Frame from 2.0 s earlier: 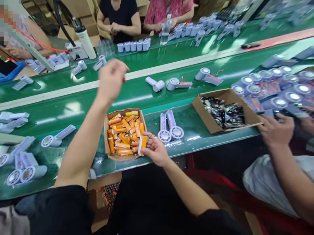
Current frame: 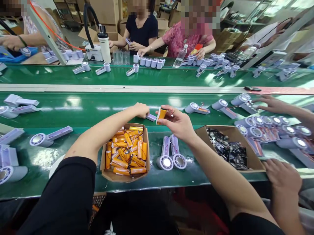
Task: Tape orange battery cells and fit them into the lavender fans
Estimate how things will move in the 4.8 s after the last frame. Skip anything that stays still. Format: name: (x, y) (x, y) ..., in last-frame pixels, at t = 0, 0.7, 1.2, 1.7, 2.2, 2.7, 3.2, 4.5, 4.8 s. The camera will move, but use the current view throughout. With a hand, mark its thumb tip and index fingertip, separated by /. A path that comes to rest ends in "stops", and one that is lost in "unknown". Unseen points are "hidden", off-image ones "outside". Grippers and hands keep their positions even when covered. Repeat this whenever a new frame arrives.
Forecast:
white tape roll: (56, 167) (56, 167) (56, 167) (73, 167) (80, 173) (85, 178) (91, 183) (107, 179) (78, 170)
lavender handheld fan: (149, 116) (151, 117) (148, 114) (154, 115) (175, 117) stops
orange battery cell: (161, 116) (158, 114) (165, 116) (173, 118) (182, 121) stops
orange battery cell: hidden hidden hidden hidden hidden hidden (111, 182) (139, 173) (189, 167)
left hand: (144, 119)/(145, 118) (152, 111)/(153, 111) (155, 106)/(155, 106) (79, 175)/(84, 162) (78, 192)/(77, 180) unknown
right hand: (157, 121)/(158, 108) (155, 117)/(155, 110) (152, 119)/(152, 115) (154, 119)/(156, 117) (96, 231)/(100, 202) (113, 158)/(113, 150) (120, 181)/(121, 180) (141, 168)/(140, 155) (186, 168)/(194, 150)

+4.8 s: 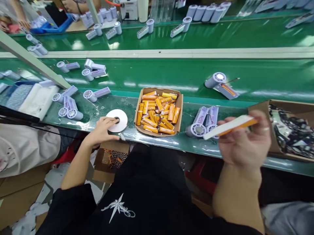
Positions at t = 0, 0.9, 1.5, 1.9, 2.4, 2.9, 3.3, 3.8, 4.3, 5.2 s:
white tape roll: (117, 120) (120, 118) (120, 118) (120, 118) (120, 118) (120, 118) (120, 118) (116, 122) (137, 128) (144, 124)
lavender handheld fan: (96, 94) (149, 77) (151, 77) (152, 77) (155, 78) (157, 72) (194, 70) stops
orange battery cell: (235, 126) (245, 120) (171, 53) (156, 62) (158, 72) (176, 73) (200, 74) stops
orange battery cell: hidden hidden hidden hidden hidden hidden hidden (174, 87) (170, 123) (164, 131)
left hand: (118, 132)/(118, 122) (142, 78)/(148, 79) (148, 82)/(149, 82) (152, 75)/(153, 76) (157, 74)/(157, 75) (159, 72)/(160, 73) (144, 87)/(146, 82) (114, 133)/(115, 125) (142, 143)/(139, 131) (130, 133)/(145, 126)
right hand: (230, 129)/(247, 114) (238, 120)/(257, 112) (170, 69)/(177, 57) (156, 75)/(159, 69) (158, 82)/(157, 78) (157, 77)/(157, 79) (166, 100)/(164, 98) (174, 94)/(172, 87) (171, 133)/(172, 131) (150, 168)/(147, 163)

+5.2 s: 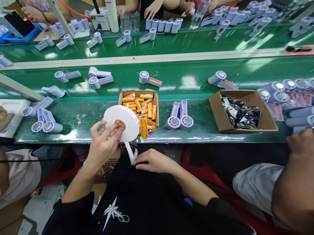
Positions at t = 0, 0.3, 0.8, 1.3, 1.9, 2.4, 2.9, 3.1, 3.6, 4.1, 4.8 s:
white tape roll: (121, 123) (126, 123) (119, 129) (92, 124) (87, 123) stops
lavender handheld fan: (101, 82) (101, 82) (101, 82) (101, 82) (116, 78) (137, 80) (138, 82) (138, 83) (151, 81) stops
orange battery cell: (144, 128) (150, 129) (178, 109) (169, 142) (181, 131) (150, 70) (141, 80) (145, 80) (157, 83) stops
yellow-orange battery cell: hidden hidden hidden hidden hidden hidden hidden hidden hidden (142, 87) (141, 112)
left hand: (113, 135)/(126, 126) (117, 133)/(131, 127) (119, 142)/(127, 134) (96, 121)/(94, 114) (118, 86)/(118, 87) (134, 86)/(133, 86) (138, 76)/(138, 80) (140, 77)/(140, 80) (132, 81)/(132, 75) (110, 129)/(110, 123) (133, 145)/(135, 143)
right hand: (137, 166)/(134, 161) (149, 137)/(145, 121) (175, 114)/(184, 100) (170, 141)/(164, 135) (179, 133)/(182, 123) (148, 78)/(147, 69) (143, 86)/(140, 80) (141, 89)/(139, 84) (142, 94)/(142, 91) (141, 94)/(139, 87) (135, 152)/(132, 140)

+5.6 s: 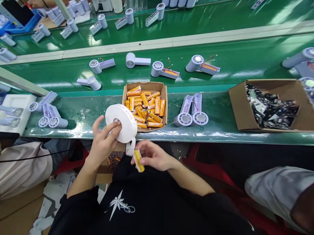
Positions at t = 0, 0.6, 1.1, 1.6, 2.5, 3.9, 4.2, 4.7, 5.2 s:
white tape roll: (121, 123) (120, 124) (116, 125) (136, 127) (95, 120) stops
lavender handheld fan: (137, 60) (137, 60) (137, 60) (137, 60) (137, 60) (167, 72) (168, 71) (170, 71) (178, 69)
yellow-orange battery cell: (139, 161) (137, 155) (166, 142) (169, 134) (219, 116) (192, 62) (176, 66) (177, 70) (179, 75)
left hand: (113, 134)/(122, 128) (114, 133)/(122, 127) (109, 135)/(116, 129) (131, 140)/(139, 133) (124, 66)/(123, 63) (162, 76)/(164, 77) (169, 68)/(170, 69) (174, 68)/(175, 69) (117, 99)/(118, 99)
right hand: (140, 163)/(136, 151) (135, 160)/(131, 155) (161, 146)/(160, 129) (157, 136)/(160, 123) (212, 120)/(224, 111) (189, 68)/(192, 57) (171, 72)/(172, 65) (169, 80)/(171, 77) (178, 79)/(180, 72)

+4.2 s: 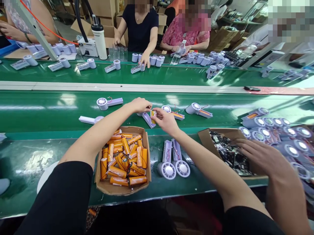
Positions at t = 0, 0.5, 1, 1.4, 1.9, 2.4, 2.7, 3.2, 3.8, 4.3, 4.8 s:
white tape roll: (47, 176) (47, 176) (47, 176) (57, 191) (63, 194) (76, 198) (87, 200) (108, 234) (50, 191) stops
lavender handheld fan: (147, 117) (149, 117) (157, 115) (185, 122) stops
lavender handheld fan: (109, 102) (109, 102) (109, 102) (109, 102) (109, 102) (109, 102) (109, 102) (109, 102) (136, 104) (143, 111) (145, 112)
yellow-orange battery cell: (154, 117) (164, 120) (177, 123) (190, 127) stops
orange battery cell: hidden hidden hidden hidden hidden (103, 222) outside (192, 184) (221, 203) (233, 140) (153, 112)
left hand: (148, 111)/(148, 111) (152, 111)/(153, 111) (91, 150)/(94, 146) (63, 204)/(61, 193) (80, 197)/(69, 187) (77, 202)/(85, 195) (86, 202)/(98, 194) (103, 226)/(106, 213) (138, 106)/(134, 101) (145, 101)/(142, 102) unknown
right hand: (150, 117)/(150, 110) (149, 122)/(150, 118) (156, 121)/(157, 115) outside/(99, 215) (109, 173)/(118, 168) (108, 190)/(112, 166) (113, 198)/(116, 188) (180, 166)/(176, 150) (211, 187)/(210, 173) (216, 136)/(226, 127) (148, 116)/(149, 111)

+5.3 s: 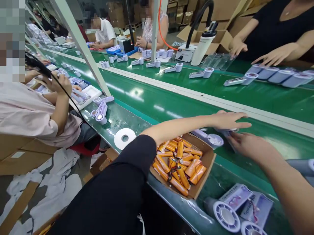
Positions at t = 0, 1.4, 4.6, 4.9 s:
white tape roll: (125, 138) (135, 147) (131, 135) (131, 135)
lavender handheld fan: (228, 134) outside stops
lavender handheld fan: (209, 138) (209, 138) (191, 128) (192, 127)
orange battery cell: hidden (171, 151) (232, 204) (214, 127)
left hand: (245, 123)/(239, 125) (129, 153)/(136, 151) (181, 126)/(181, 126) (184, 126)/(184, 125)
right hand: (218, 133)/(227, 136) (165, 151)/(170, 141) (221, 202)/(237, 196) (208, 128)/(213, 117)

